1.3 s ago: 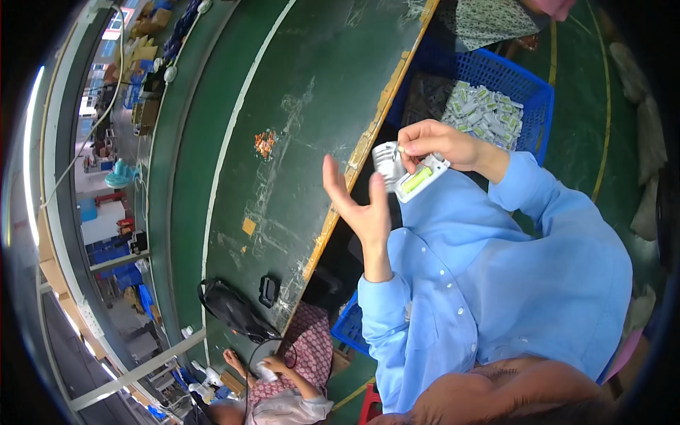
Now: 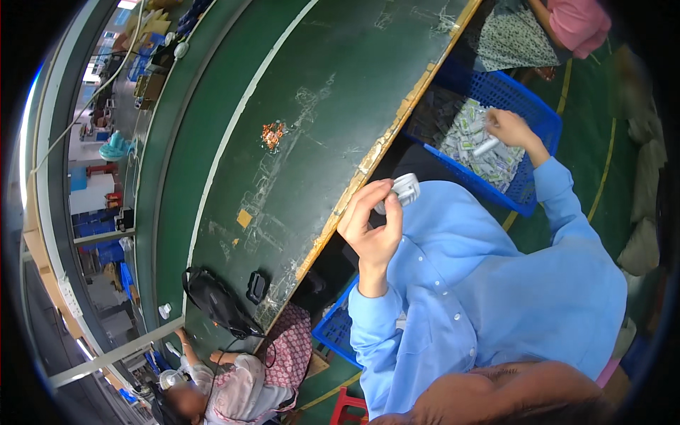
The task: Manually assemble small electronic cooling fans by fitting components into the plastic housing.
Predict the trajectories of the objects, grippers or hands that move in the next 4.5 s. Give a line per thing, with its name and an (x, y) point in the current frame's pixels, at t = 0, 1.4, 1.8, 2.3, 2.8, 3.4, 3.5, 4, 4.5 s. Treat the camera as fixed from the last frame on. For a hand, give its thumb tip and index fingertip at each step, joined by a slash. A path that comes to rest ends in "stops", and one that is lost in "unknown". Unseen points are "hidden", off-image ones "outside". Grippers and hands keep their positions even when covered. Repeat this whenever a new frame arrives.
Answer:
white round fan head with wired circuit board: (402, 191) outside outside hidden hidden hidden hidden hidden hidden
left hand: (386, 193)/(384, 184) (245, 213)/(238, 212) (275, 219)/(272, 220) (259, 220)/(257, 223) (263, 225)/(262, 229) (263, 233)/(261, 235) (262, 230)/(261, 234) (258, 231)/(256, 234) (246, 222)/(242, 222)
right hand: (477, 135)/(478, 137) (339, 84)/(327, 63) (338, 95)/(330, 76) (335, 94)/(331, 78) stops

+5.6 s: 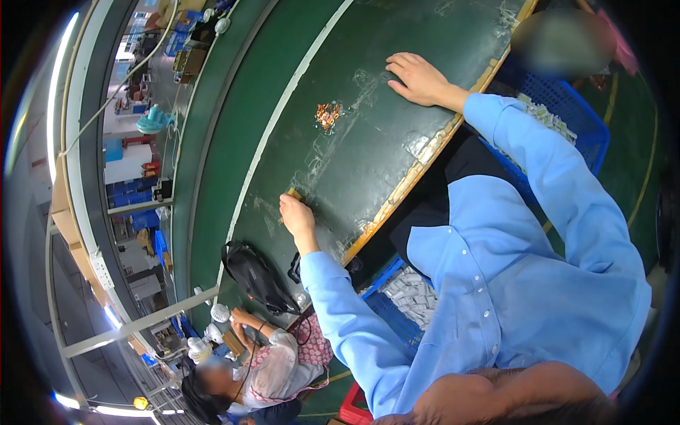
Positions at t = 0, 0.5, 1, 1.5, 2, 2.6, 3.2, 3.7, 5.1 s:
white round fan head with wired circuit board: hidden hidden hidden hidden hidden hidden (265, 235) (265, 235) (307, 211)
white handle shell with purple battery: hidden hidden hidden hidden hidden hidden (275, 217) (275, 217) (347, 143)
left hand: (295, 202)/(289, 197) (320, 110)/(314, 111) (307, 161)/(295, 155) (312, 198)/(297, 198) (325, 278)/(144, 322) (294, 293)/(187, 331) (281, 304)/(226, 331) (250, 349)/(217, 359) (327, 215)/(284, 184)
right hand: (392, 82)/(390, 67) (391, 83)/(390, 70) (393, 80)/(392, 66) (393, 85)/(389, 67) (396, 83)/(392, 66) (390, 85)/(385, 67) (394, 79)/(388, 61) (392, 78)/(386, 61) (362, 172)/(344, 141)

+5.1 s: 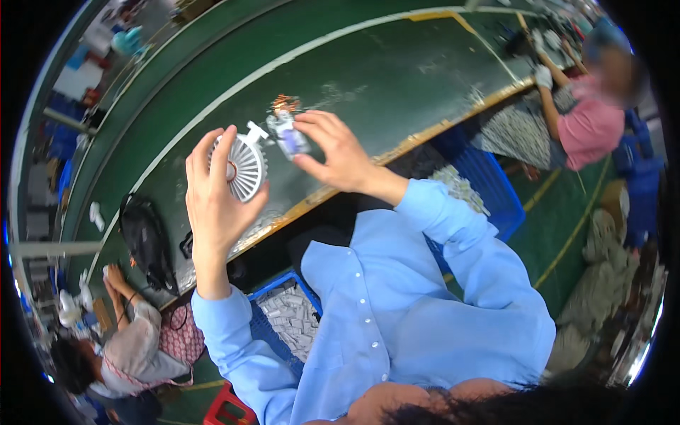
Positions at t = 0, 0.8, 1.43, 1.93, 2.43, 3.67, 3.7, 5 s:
white round fan head with wired circuit board: (240, 167) (385, 238) (387, 217) (391, 204) (379, 201) (413, 233) (414, 233) (404, 224)
white handle shell with purple battery: (289, 136) (422, 262) (419, 253) (426, 261) (425, 243) (455, 271) (456, 272) (445, 271)
left hand: (255, 182)/(236, 128) (384, 240)/(383, 218) (382, 230)/(387, 202) (393, 231)/(398, 197) (385, 231)/(395, 210) (422, 256)/(428, 251) (421, 256)/(429, 252) (401, 245)/(407, 239)
right hand: (298, 159)/(297, 124) (412, 209)/(412, 252) (395, 223)/(394, 247) (395, 236)/(398, 258) (395, 225)/(397, 244) (430, 260)/(446, 271) (429, 262)/(446, 272) (415, 249)/(436, 263)

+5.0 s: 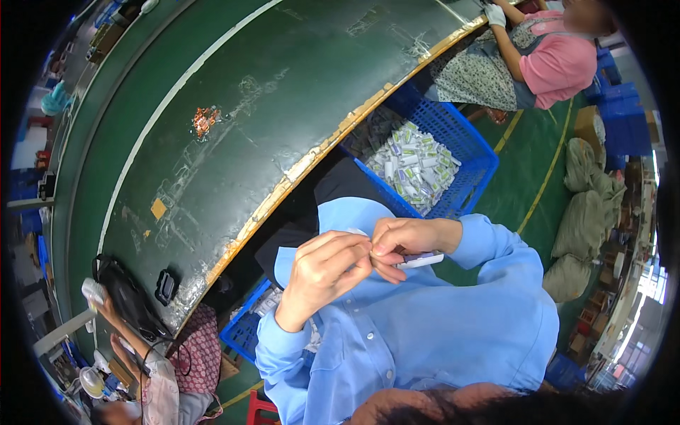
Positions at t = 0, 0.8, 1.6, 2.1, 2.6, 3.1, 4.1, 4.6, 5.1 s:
white round fan head with wired circuit board: (356, 235) (268, 232) (354, 42) (398, 2) (398, 2) hidden hidden hidden hidden
white round fan head with wired circuit board: hidden (136, 236) (136, 236) (132, 226) (267, 226) (305, 259) (305, 207) (309, 211) (287, 256)
white handle shell with green battery: hidden (118, 221) (118, 221) (201, 176) (301, 139) (320, 185) (335, 225) (363, 236) (420, 208)
left hand: (361, 250)/(365, 247) (304, 214)/(298, 202) (184, 183)/(147, 175) (158, 223)/(125, 219) (304, 237)/(256, 170) (329, 278)/(287, 228) (322, 224)/(310, 192) (329, 217)/(328, 200) (282, 227)/(274, 215)
right hand: (378, 253)/(406, 260) (411, 177)/(413, 148) (353, 57)/(354, 41) (356, 37)/(353, 17) (287, 170)/(277, 133) (317, 200)/(308, 188) (353, 197)/(335, 219) (342, 221)/(344, 225) (392, 195)/(394, 206)

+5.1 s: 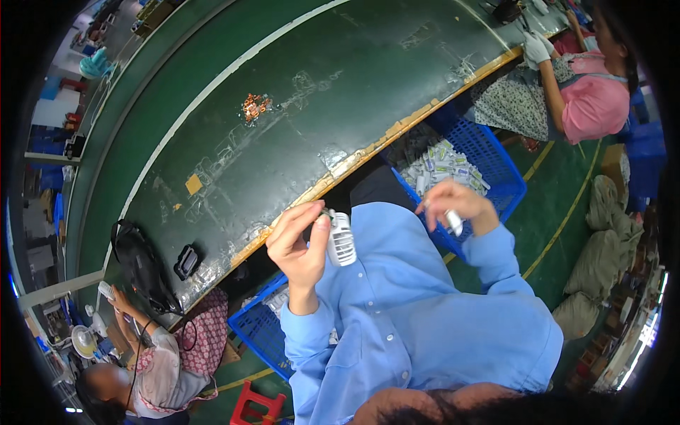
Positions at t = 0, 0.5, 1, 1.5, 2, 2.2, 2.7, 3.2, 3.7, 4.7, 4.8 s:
white round fan head with wired circuit board: (340, 239) (392, 190) (373, 116) (442, 25) (452, 25) (452, 25) (452, 25) (452, 25) hidden hidden hidden
white round fan head with wired circuit board: hidden hidden hidden (179, 198) (188, 178) (272, 176) (353, 222) (360, 236) (358, 202) (382, 239) (384, 242)
white handle shell with purple battery: hidden hidden hidden (159, 185) (273, 120) (323, 102) (390, 166) (405, 197) (411, 233) (449, 268) (456, 273)
left hand: (324, 218)/(319, 205) (367, 195)/(366, 184) (364, 157)/(357, 135) (208, 195)/(184, 185) (212, 175)/(175, 162) (301, 184)/(267, 132) (364, 247)/(341, 184) (375, 257)/(352, 206) (378, 219)/(376, 206) (416, 273)/(426, 266) (397, 259)/(403, 251)
right hand: (428, 205)/(428, 217) (388, 211)/(385, 148) (370, 153)/(369, 116) (441, 38)/(442, 17) (354, 159)/(351, 121) (330, 151)/(345, 85) (398, 173)/(373, 160) (436, 158)/(397, 198) (393, 212)/(390, 218) (432, 276)/(427, 277) (437, 285)/(432, 285)

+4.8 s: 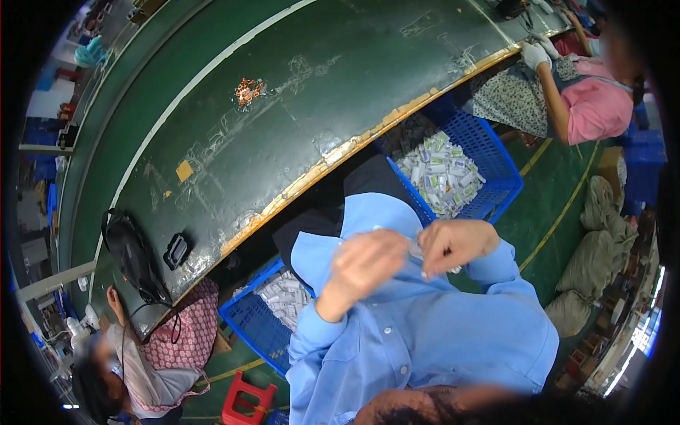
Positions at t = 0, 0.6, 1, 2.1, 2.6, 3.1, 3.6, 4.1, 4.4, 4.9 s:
white round fan head with wired circuit board: (380, 233) (334, 210) (366, 151) (451, 15) stops
left hand: (392, 250)/(400, 242) (274, 217)/(263, 196) (292, 162)/(269, 138) (207, 170)/(191, 169) stops
right hand: (433, 278)/(428, 278) (399, 197)/(383, 165) (384, 145)/(366, 132) (334, 79)/(338, 57) (332, 77)/(336, 56) (328, 82)/(334, 57) (334, 75)/(334, 56) stops

